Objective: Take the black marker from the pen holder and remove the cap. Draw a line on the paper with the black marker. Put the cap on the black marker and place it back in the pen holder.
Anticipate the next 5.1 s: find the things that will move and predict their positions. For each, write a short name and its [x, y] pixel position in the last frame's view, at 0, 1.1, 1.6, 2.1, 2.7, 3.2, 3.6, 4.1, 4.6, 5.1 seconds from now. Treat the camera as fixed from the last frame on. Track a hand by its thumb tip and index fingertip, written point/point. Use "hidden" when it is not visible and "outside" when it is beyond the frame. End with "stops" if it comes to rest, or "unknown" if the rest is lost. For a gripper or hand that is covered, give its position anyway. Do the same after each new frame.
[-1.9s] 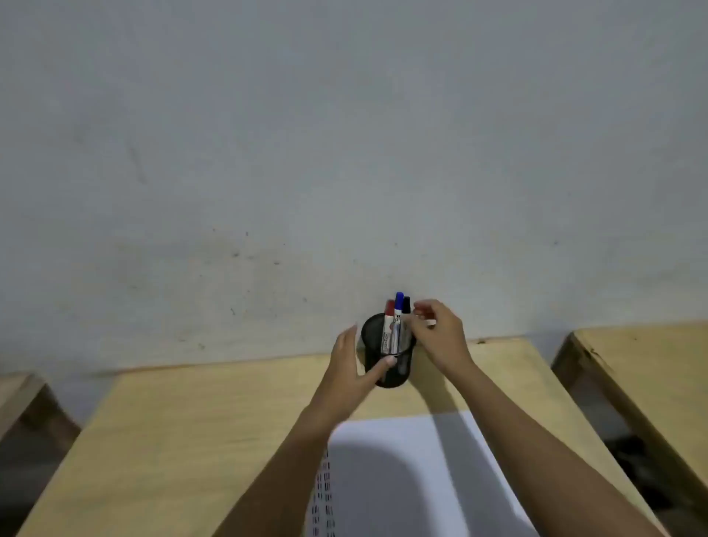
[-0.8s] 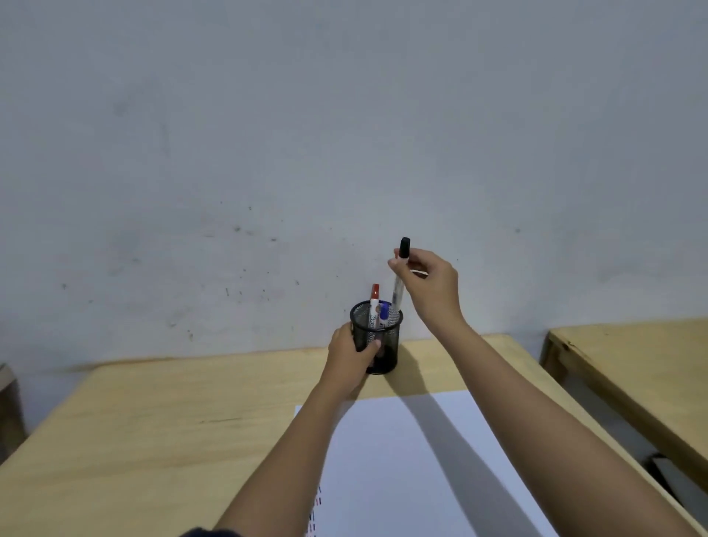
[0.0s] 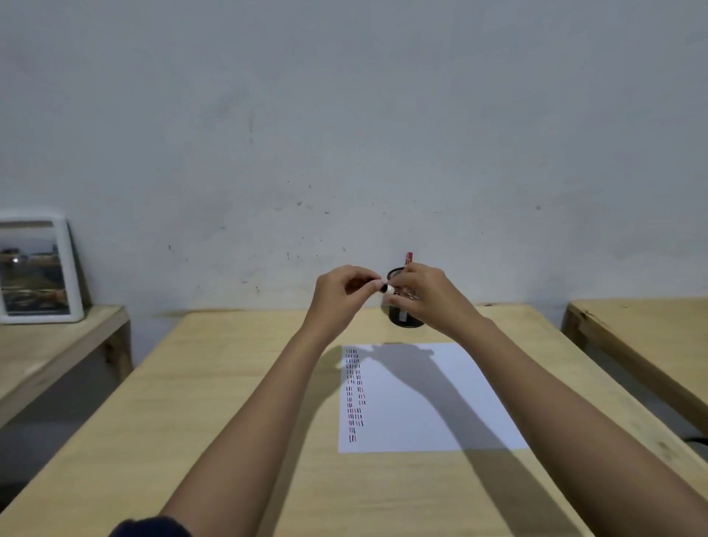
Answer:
black marker: [398, 292] [399, 315] [414, 321] [413, 330] [402, 363] [396, 388] [391, 391] [391, 390] [414, 375] [429, 348]
black marker cap: [383, 288] [357, 325] [306, 355] [317, 357] [319, 364] [319, 364] [319, 364] [319, 364] [319, 364] [328, 352]
left hand: [380, 282]/[382, 281] [352, 323]/[361, 324] [316, 359]/[317, 364] [324, 363]/[323, 364] [358, 423]/[355, 381] [364, 444]/[353, 387] [366, 445]/[356, 387] [365, 445]/[355, 387] [355, 424]/[348, 393] [323, 355]/[329, 353]
right hand: [385, 295]/[384, 287] [392, 307]/[389, 310] [412, 313]/[409, 313] [409, 321]/[408, 323] [379, 359]/[384, 360] [368, 399]/[384, 400] [364, 401]/[380, 402] [363, 402]/[379, 402] [377, 368]/[392, 366] [408, 336]/[407, 337]

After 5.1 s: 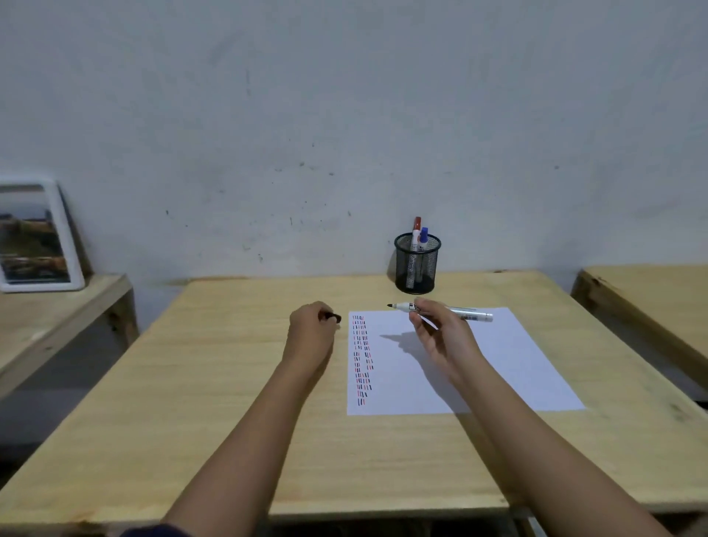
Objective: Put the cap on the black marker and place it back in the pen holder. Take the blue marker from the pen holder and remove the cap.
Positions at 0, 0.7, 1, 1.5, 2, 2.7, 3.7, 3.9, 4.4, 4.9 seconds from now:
black marker: [440, 312] [430, 301] [433, 301] [434, 303] [400, 308] [467, 218] [432, 243] stops
black marker cap: [334, 318] [375, 303] [379, 305] [384, 305] [371, 280] [488, 182] [434, 220] stops
blue marker cap: [424, 235] [424, 235] [424, 235] [424, 235] [424, 235] [424, 235] [424, 235] [424, 235] [397, 231] [396, 231]
left hand: [329, 321]/[336, 319] [372, 307]/[374, 298] [372, 304]/[376, 298] [382, 305]/[385, 301] [368, 275]/[371, 263] [419, 271]/[389, 251] [430, 268]/[411, 249] stops
right hand: [417, 301]/[417, 302] [401, 295]/[403, 293] [403, 297]/[407, 296] [404, 296]/[407, 295] [411, 331]/[412, 316] [464, 209]/[471, 197] [443, 229]/[443, 222] [435, 243]/[428, 233] [414, 247]/[415, 237] [399, 239]/[401, 243]

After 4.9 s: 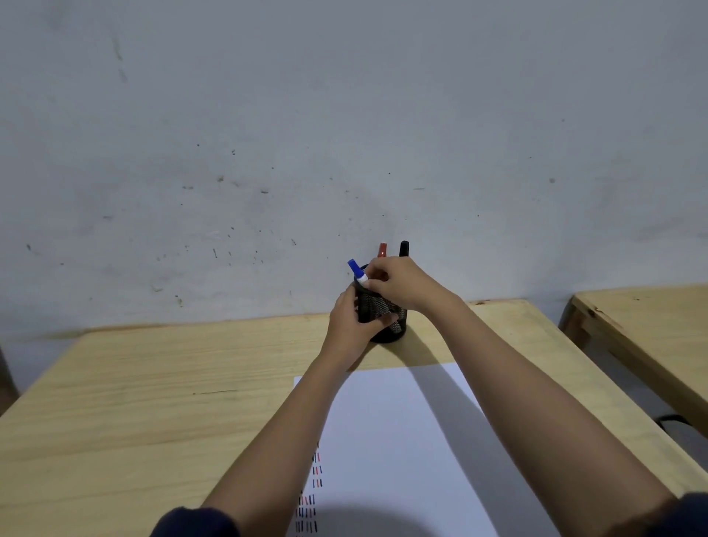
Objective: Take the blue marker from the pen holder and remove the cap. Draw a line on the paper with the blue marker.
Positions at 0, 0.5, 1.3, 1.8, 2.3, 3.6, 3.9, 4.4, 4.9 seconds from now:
blue marker: [374, 293] [406, 239] [395, 359] [407, 366] [422, 356] [409, 383] [395, 439] [365, 468] [360, 466]
blue marker cap: [355, 268] [404, 195] [344, 354] [338, 375] [248, 391] [259, 423] [253, 455] stops
left hand: [397, 313]/[376, 281] [367, 299]/[356, 279] [332, 342]/[339, 337] [325, 370]/[333, 352] [274, 381]/[283, 387] [267, 418]/[249, 389] outside/[306, 480] outside/[311, 483] outside/[310, 483]
right hand: [359, 277]/[362, 280] [407, 214]/[399, 211] [410, 368]/[403, 363] [414, 362]/[420, 362] [427, 348]/[425, 352] [395, 373]/[400, 378] [342, 463]/[364, 458] [321, 497]/[336, 475] [318, 499]/[331, 467]

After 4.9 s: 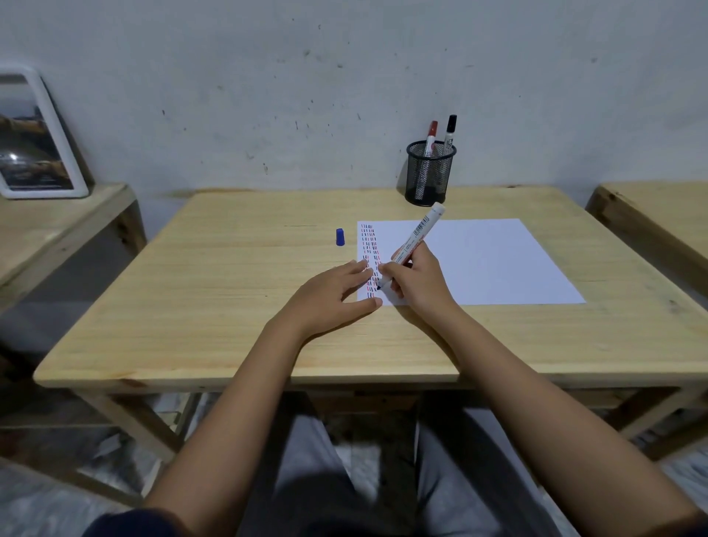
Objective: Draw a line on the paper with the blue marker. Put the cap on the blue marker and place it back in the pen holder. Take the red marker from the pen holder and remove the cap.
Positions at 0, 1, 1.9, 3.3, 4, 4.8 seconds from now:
blue marker: [412, 245] [454, 188] [450, 172] [464, 105] [442, 134] [445, 147]
blue marker cap: [340, 237] [339, 228] [398, 192] [482, 79] [447, 125] [450, 121]
left hand: [378, 296]/[375, 263] [342, 233]/[343, 230] [402, 198]/[402, 190] [428, 156]/[409, 143] [438, 182]/[421, 167] [436, 184]/[422, 163]
right hand: [383, 259]/[392, 243] [426, 198]/[427, 198] [420, 184]/[424, 185] [451, 128]/[462, 119] [439, 136]/[445, 139] [426, 144]/[433, 146]

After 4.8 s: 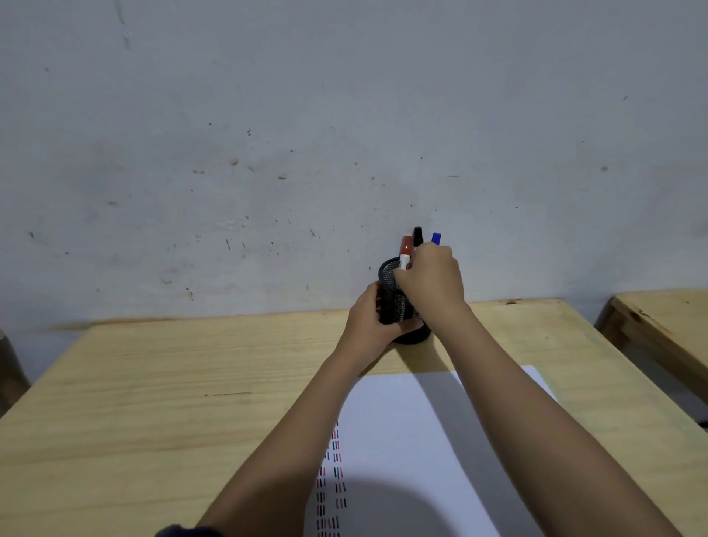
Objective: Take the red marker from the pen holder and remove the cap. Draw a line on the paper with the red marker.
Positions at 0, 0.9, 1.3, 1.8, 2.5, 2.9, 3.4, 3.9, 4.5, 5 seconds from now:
red marker: [403, 275] [443, 248] [418, 322] [406, 370] [438, 363] [434, 357] [456, 357] [429, 378] [428, 493] [403, 498]
red marker cap: [406, 245] [422, 204] [384, 306] [344, 354] [348, 361] [353, 358] [313, 397] [285, 426] [282, 461] [282, 461]
left hand: [420, 321]/[400, 289] [385, 254]/[390, 240] [391, 308]/[399, 301] [334, 351]/[348, 349] [341, 369]/[350, 361] [340, 357]/[355, 361] [282, 432]/[279, 439] [297, 445]/[290, 432] outside/[322, 502] outside/[324, 501]
right hand: [403, 265]/[412, 269] [437, 244]/[427, 225] [423, 326]/[397, 309] [428, 384]/[428, 376] [442, 368]/[459, 354] [446, 355]/[450, 355] [471, 351]/[476, 349] [443, 361]/[443, 366] [366, 515]/[381, 514] outside/[368, 528]

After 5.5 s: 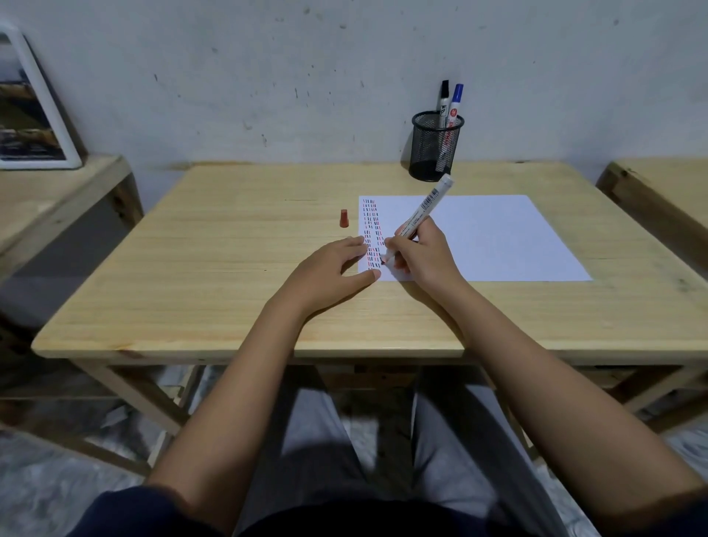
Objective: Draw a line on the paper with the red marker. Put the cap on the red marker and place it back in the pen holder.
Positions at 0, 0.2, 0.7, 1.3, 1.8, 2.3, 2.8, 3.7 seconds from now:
red marker: [418, 218] [420, 217] [449, 197] [466, 143] [471, 132] [458, 134] [412, 156] [439, 108]
red marker cap: [344, 218] [344, 218] [344, 218] [368, 153] [405, 146] [400, 149] [372, 136] [446, 78]
left hand: [380, 269]/[371, 238] [379, 268]/[371, 238] [346, 230]/[345, 208] [361, 151]/[362, 150] [395, 143]/[399, 140] [394, 142]/[396, 140] [367, 126]/[369, 122] [447, 146]/[431, 132]
right hand: [390, 233]/[397, 225] [391, 235]/[397, 229] [416, 197]/[416, 199] [433, 144]/[434, 140] [434, 132]/[437, 127] [420, 136]/[421, 132] [430, 171]/[428, 161] [434, 99]/[445, 108]

